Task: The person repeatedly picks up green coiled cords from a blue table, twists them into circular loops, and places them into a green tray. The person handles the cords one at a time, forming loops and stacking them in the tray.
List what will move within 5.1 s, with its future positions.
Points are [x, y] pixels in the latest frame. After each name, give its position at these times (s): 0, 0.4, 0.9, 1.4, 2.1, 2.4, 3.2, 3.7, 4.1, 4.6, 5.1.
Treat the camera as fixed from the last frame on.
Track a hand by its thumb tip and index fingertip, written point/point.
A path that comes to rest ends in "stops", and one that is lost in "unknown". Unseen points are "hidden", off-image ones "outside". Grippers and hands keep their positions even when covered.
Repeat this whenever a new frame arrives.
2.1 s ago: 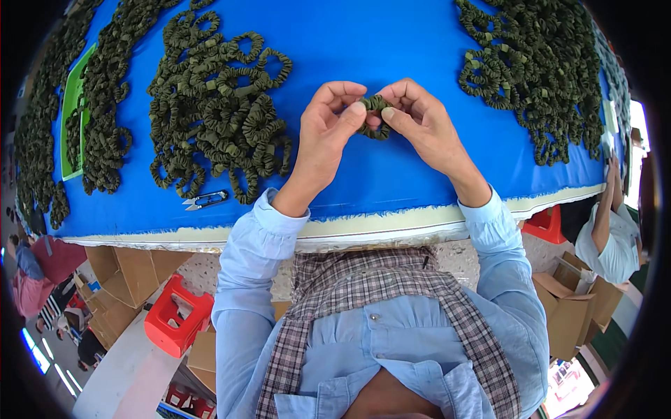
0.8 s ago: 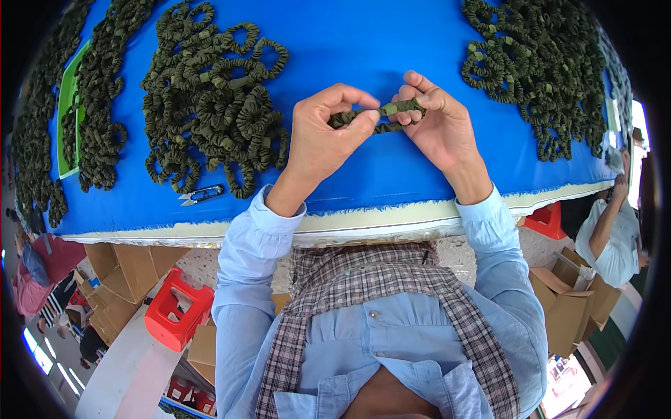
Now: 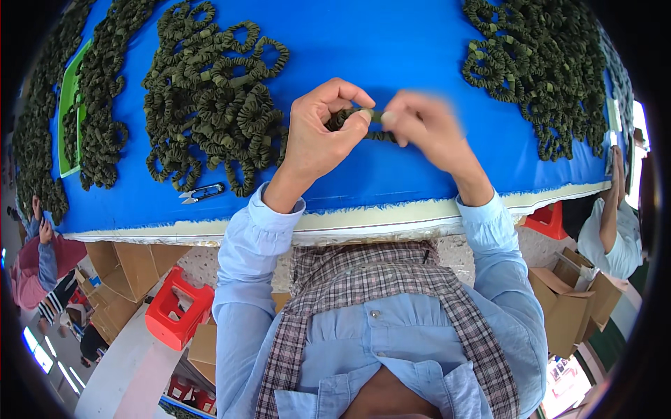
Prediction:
dark green ruched hair tie: [369, 123] [371, 121] [374, 117] [379, 119] [375, 122] [379, 111] [369, 122] [381, 116] [381, 120] [368, 122] [375, 125]
left hand: [366, 114]/[368, 107] [390, 124]/[387, 108] [358, 114]/[364, 96] [375, 117]/[376, 99] [361, 109]/[370, 100] [369, 105]/[371, 90] [391, 129]/[382, 109] [362, 109]/[364, 110] [349, 98]/[365, 98] [380, 120]/[375, 110] [360, 117]/[378, 101]
right hand: [387, 121]/[385, 122] [397, 106]/[398, 119] [403, 101]/[399, 114] [409, 99]/[406, 114] [394, 112]/[392, 124] [400, 101]/[389, 116] [398, 107]/[396, 125] [427, 92]/[417, 105] [413, 106]/[407, 115] [404, 103]/[401, 117] [393, 118]/[389, 126]

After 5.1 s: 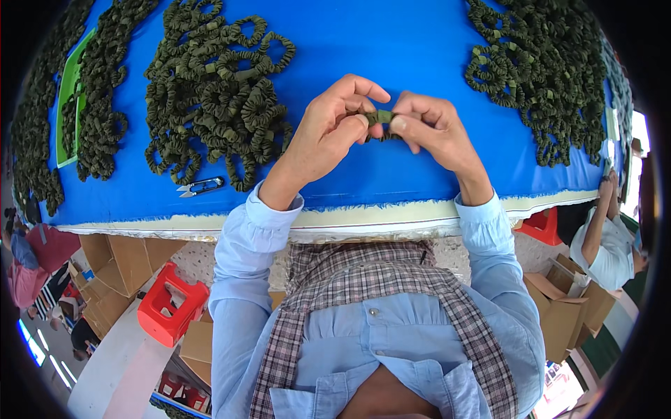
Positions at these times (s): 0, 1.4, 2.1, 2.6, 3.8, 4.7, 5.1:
dark green ruched hair tie: [380, 124] [389, 108] [367, 122] [379, 119] [381, 118] [377, 120] [389, 118]
left hand: [365, 115]/[383, 100] [370, 101]/[371, 84] [394, 122]/[387, 103] [385, 122]/[381, 112] stops
right hand: [398, 117]/[393, 125] [414, 96]/[398, 106] [398, 111]/[393, 122] [421, 100]/[416, 111] [423, 104]/[419, 116] [407, 107]/[406, 116] [413, 100]/[413, 111]

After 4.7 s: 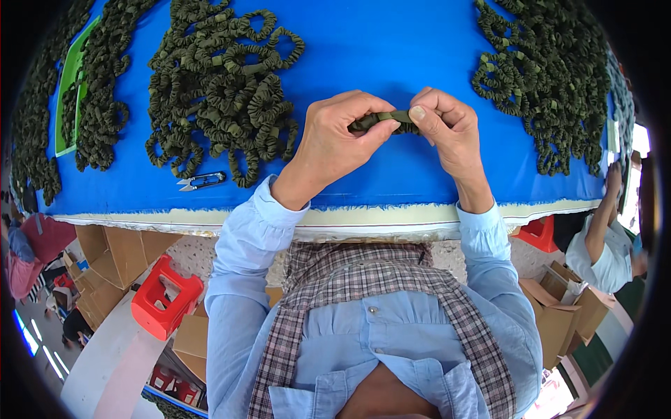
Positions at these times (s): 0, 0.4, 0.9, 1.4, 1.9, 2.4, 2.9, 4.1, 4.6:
dark green ruched hair tie: [385, 122] [396, 120] [388, 109] [456, 53] [467, 53] stops
dark green ruched hair tie: hidden hidden outside outside outside outside [364, 10] [408, 125] [416, 125]
heap of dark green hair ties: [220, 87] [220, 87] [220, 87] [220, 87] [217, 72] [235, 80] [252, 87] [256, 91] [256, 91]
left hand: [390, 123]/[390, 111] [388, 124]/[385, 113] [390, 110]/[388, 109] [357, 113]/[360, 84] [196, 72]/[166, 67] [224, 78]/[192, 59] [216, 74]/[180, 48] [384, 108]/[383, 102] [393, 135]/[394, 106]
right hand: [415, 110]/[413, 119] [421, 103]/[420, 114] [408, 98]/[405, 107] [472, 61]/[477, 56] outside [203, 4]/outside [354, 0]/outside [427, 115]/[418, 102] [437, 103]/[420, 105]

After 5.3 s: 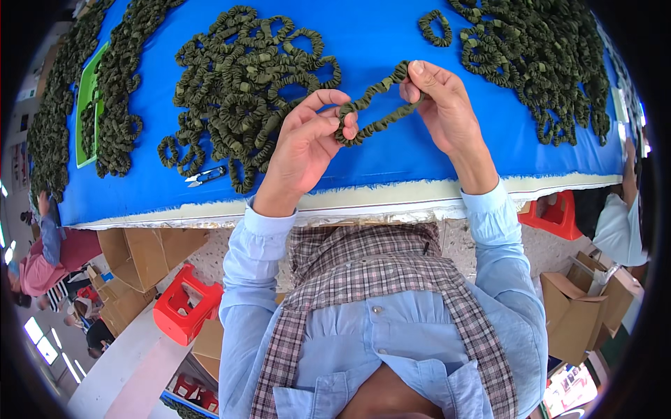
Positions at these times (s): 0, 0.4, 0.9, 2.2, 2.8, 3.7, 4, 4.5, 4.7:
dark green ruched hair tie: [379, 104] [375, 107] [376, 112] [385, 121] [364, 111] [378, 112] [376, 115] [374, 108] [371, 102]
left hand: [333, 121]/[344, 99] [329, 116]/[336, 95] [362, 97]/[365, 98] [353, 89]/[369, 102] [345, 83]/[357, 91] [338, 82]/[343, 94] [352, 87]/[351, 97] [338, 83]/[343, 92] [323, 78]/[331, 84]
right hand: [416, 65]/[406, 82] [403, 70]/[400, 90] [393, 81]/[387, 100] [389, 86]/[386, 101] [383, 91]/[367, 87] [401, 92]/[390, 86] [370, 102]/[368, 97] [372, 102]/[373, 102] [385, 94]/[382, 90]

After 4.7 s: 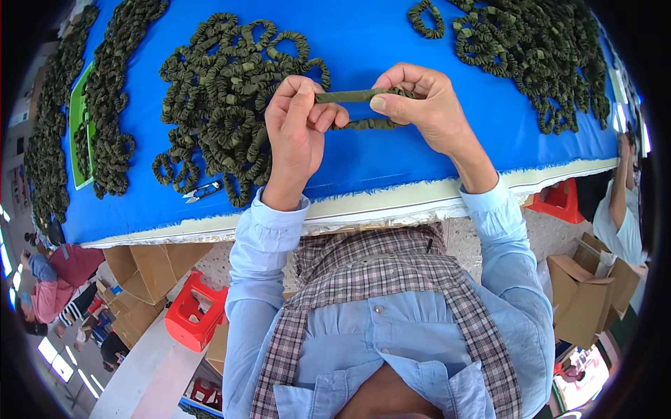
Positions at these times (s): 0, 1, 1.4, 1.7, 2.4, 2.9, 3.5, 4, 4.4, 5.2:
dark green ruched hair tie: [363, 108] [367, 109] [358, 122] [362, 114] [359, 110] [375, 126] [364, 117] stops
left hand: [310, 84]/[320, 91] [323, 91]/[331, 104] [365, 106]/[359, 113] [326, 89]/[333, 107] [317, 85]/[331, 98] [346, 99]/[339, 107] [327, 96]/[320, 103] [358, 106]/[351, 112] [330, 93]/[335, 108] [367, 104]/[359, 116]
right hand: [377, 97]/[374, 92] [366, 105]/[366, 101] [383, 92]/[367, 78] [367, 99]/[365, 79] [371, 108]/[374, 83] [384, 87]/[374, 84] [364, 116]/[363, 110] [364, 113]/[363, 88] [372, 104]/[365, 92] [387, 96]/[374, 72]

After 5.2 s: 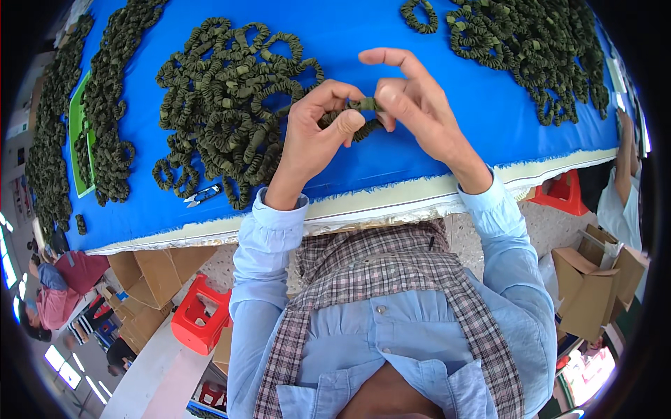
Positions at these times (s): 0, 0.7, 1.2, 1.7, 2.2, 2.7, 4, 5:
dark green ruched hair tie: [354, 116] [364, 107] [366, 114] [370, 114] [364, 109] [363, 115] [355, 112] [357, 117]
left hand: [361, 102]/[355, 114] [320, 91]/[328, 104] [354, 98]/[358, 110] [344, 103]/[346, 116] [329, 95]/[335, 102] [341, 101]/[335, 108] [348, 100]/[346, 100] [355, 106]/[351, 108]
right hand: [381, 93]/[367, 69] [365, 108]/[367, 101] [361, 117]/[360, 89] [354, 121]/[350, 108] [365, 113]/[362, 97] [363, 129]/[357, 93] [374, 112]/[377, 100] [371, 109]/[372, 101]

